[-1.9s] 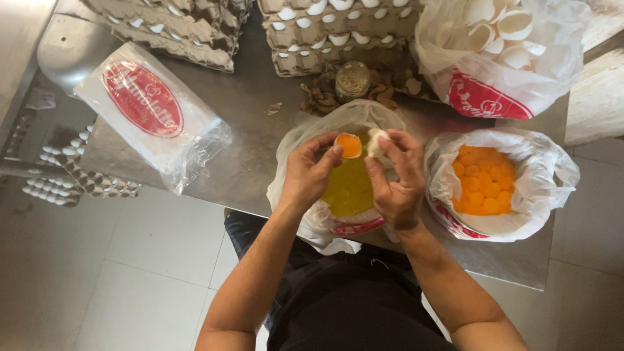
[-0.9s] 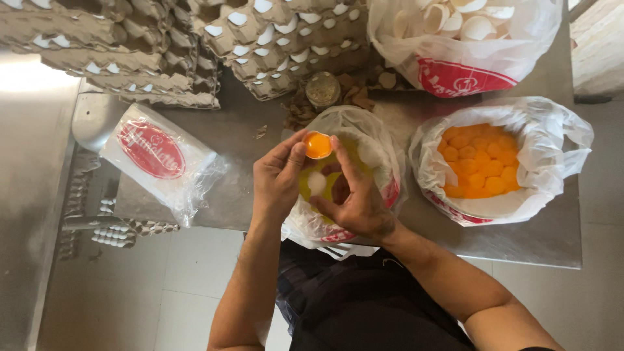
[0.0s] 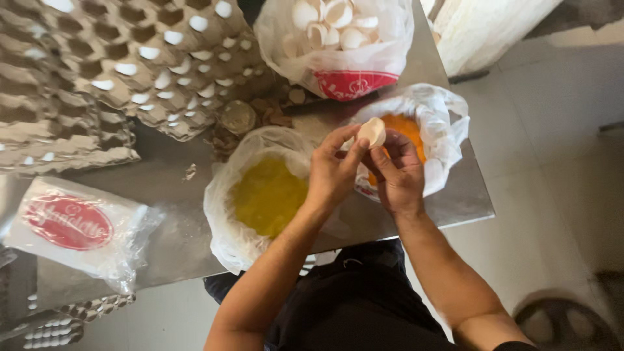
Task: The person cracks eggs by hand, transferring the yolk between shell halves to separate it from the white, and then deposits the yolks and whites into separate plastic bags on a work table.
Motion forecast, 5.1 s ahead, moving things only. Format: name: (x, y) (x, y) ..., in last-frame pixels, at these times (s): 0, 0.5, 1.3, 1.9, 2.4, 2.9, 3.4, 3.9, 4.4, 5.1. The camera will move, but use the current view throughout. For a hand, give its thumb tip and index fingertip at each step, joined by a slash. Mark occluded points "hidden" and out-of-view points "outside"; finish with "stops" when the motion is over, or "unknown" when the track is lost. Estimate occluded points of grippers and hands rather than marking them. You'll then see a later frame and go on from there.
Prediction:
white egg: hidden hidden outside (253, 95) (259, 140) (258, 175) (260, 174) (270, 170) (259, 174) (265, 170)
left hand: (362, 139)/(359, 123) (225, 190)/(207, 177) (210, 238)/(196, 228) (209, 237)/(195, 228) (213, 206)/(192, 192) (261, 180)/(252, 166) (260, 175)/(252, 166) (225, 166)/(234, 158) (255, 183)/(254, 167) (248, 185)/(243, 171)
right hand: (378, 153)/(388, 134) outside outside (252, 109)/(257, 89) (272, 125)/(260, 133) (266, 186)/(260, 161) (273, 180)/(268, 161) (284, 179)/(278, 157) (269, 184)/(258, 162) (275, 178)/(270, 155)

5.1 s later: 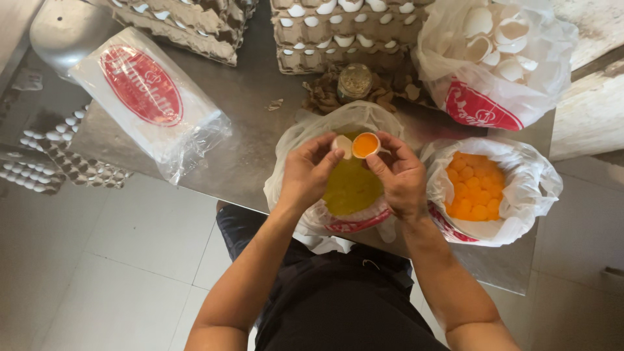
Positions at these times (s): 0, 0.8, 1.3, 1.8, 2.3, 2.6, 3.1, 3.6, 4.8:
white egg: (363, 145) (367, 142) (361, 137) (356, 137) (429, 152) (463, 175) (536, 55) hidden hidden
white egg: outside outside outside outside outside outside outside outside (379, 82)
left hand: (340, 151)/(335, 135) (344, 161)/(334, 132) (365, 186)/(334, 138) (340, 166)/(319, 110) (306, 146)/(306, 126) (372, 147)/(367, 128) (385, 127)/(372, 99) (290, 193)/(274, 168) (286, 189)/(273, 169)
right hand: (370, 157)/(375, 134) (375, 154)/(382, 131) (370, 150)/(378, 127) (368, 149)/(369, 125) (441, 170)/(443, 144) (458, 183)/(474, 166) (513, 61)/(536, 51) outside (374, 89)/(389, 65)

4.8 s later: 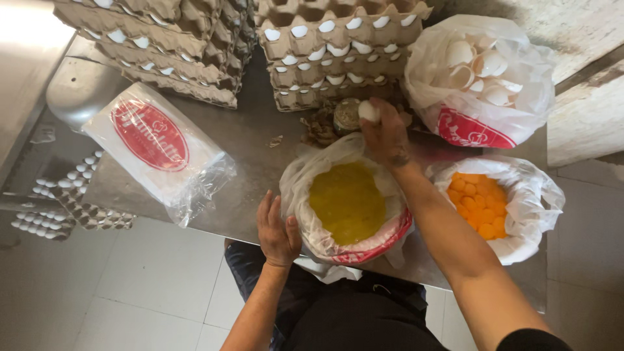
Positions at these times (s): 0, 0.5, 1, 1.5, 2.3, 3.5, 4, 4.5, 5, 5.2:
white egg: (370, 111) (365, 153) (369, 170) (364, 171) (368, 167) (370, 155) (366, 155) (365, 153) (464, 193) (464, 191)
left hand: (291, 217)/(277, 199) (325, 174)/(314, 153) (370, 176)/(364, 159) (372, 171)/(362, 160) (355, 178)/(350, 160) (367, 201)/(341, 158) (381, 204)/(342, 159) (361, 190)/(336, 147) (332, 167)/(326, 154) (389, 167)/(382, 152)
right hand: (365, 117)/(378, 95) (387, 145)/(367, 142) (369, 183)/(373, 157) (370, 180)/(368, 160) (376, 180)/(381, 155) (379, 167)/(385, 143) (376, 166)/(384, 144) (378, 165)/(382, 142) (470, 201)/(483, 182) (464, 199)/(477, 181)

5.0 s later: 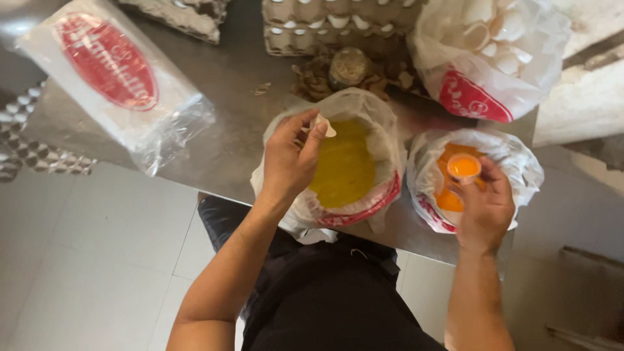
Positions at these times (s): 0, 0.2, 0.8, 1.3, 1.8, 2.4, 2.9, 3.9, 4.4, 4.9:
white egg: (464, 167) (460, 166) (530, 63) hidden hidden hidden hidden hidden hidden hidden
white egg: hidden hidden hidden outside outside (377, 63) (382, 83) (382, 130) (383, 126) (386, 124)
left hand: (327, 127)/(320, 112) (389, 133)/(382, 116) (369, 133)/(352, 99) (279, 181)/(262, 157) (277, 183)/(261, 160) (276, 178)/(262, 156) (281, 161)/(264, 138) (385, 130)/(379, 116) (333, 103)/(337, 95) (331, 126)/(330, 105)
right hand: (463, 176)/(478, 157) (454, 174)/(471, 157) (518, 60)/(538, 45) outside outside (367, 71)/(380, 53) (399, 80)/(389, 74) (376, 140)/(380, 116) (384, 143)/(391, 115) (386, 143)/(397, 113)

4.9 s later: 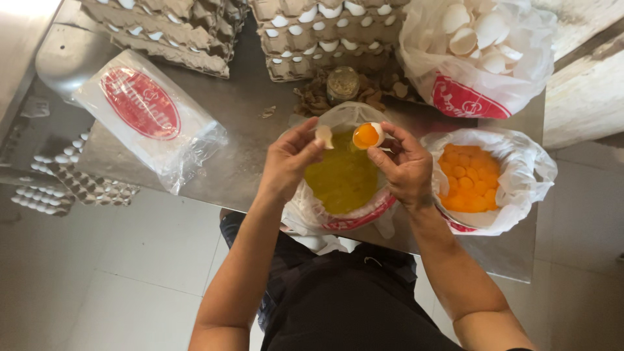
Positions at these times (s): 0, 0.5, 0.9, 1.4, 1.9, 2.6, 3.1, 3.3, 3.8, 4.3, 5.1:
white egg: (368, 136) (350, 139) (340, 134) (341, 135) (334, 138) (340, 134) (352, 124) (355, 126) (468, 176) (455, 114) hidden
left hand: (320, 141)/(320, 123) (343, 153)/(344, 128) (333, 147)/(334, 122) (320, 151)/(313, 124) (334, 154)/(331, 130) (317, 150)/(308, 124) (338, 171)/(326, 133) (338, 173)/(327, 134) (339, 158)/(334, 135) (428, 113)/(420, 72) outside
right hand: (372, 153)/(380, 125) (359, 155)/(363, 127) (357, 147)/(360, 125) (354, 148)/(365, 121) (349, 153)/(354, 125) (354, 148)/(365, 121) (362, 141)/(376, 112) (365, 142)/(382, 114) (469, 183)/(489, 162) (462, 121)/(459, 108) outside

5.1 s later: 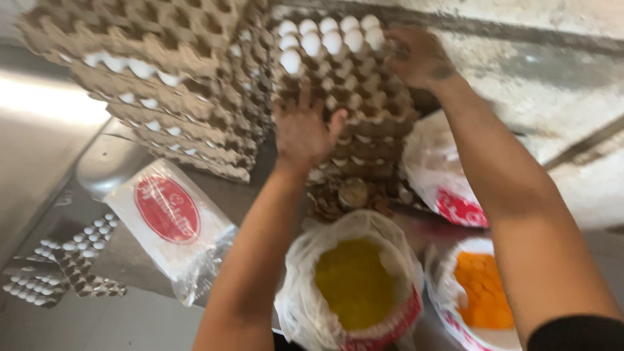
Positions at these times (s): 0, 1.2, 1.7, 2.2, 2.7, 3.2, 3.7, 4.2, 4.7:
white egg: (374, 38) (372, 52) (398, 154) (373, 191) (375, 243) (370, 257) (372, 260) (369, 259) (381, 251)
left hand: (341, 111)/(317, 100) (339, 112)/(315, 101) (346, 129)/(325, 95) (336, 257)/(331, 241) (373, 256)/(364, 227) (376, 266)/(373, 247) (383, 265)/(382, 254) (361, 247)/(361, 238) (347, 261)/(346, 240)
right hand: (390, 59)/(391, 33) (380, 64)/(372, 41) (400, 159)/(405, 140) (372, 199)/(383, 184) (396, 232)/(376, 232) (374, 266)/(373, 243) (379, 267)/(374, 247) (380, 269)/(377, 248) (389, 263)/(391, 242)

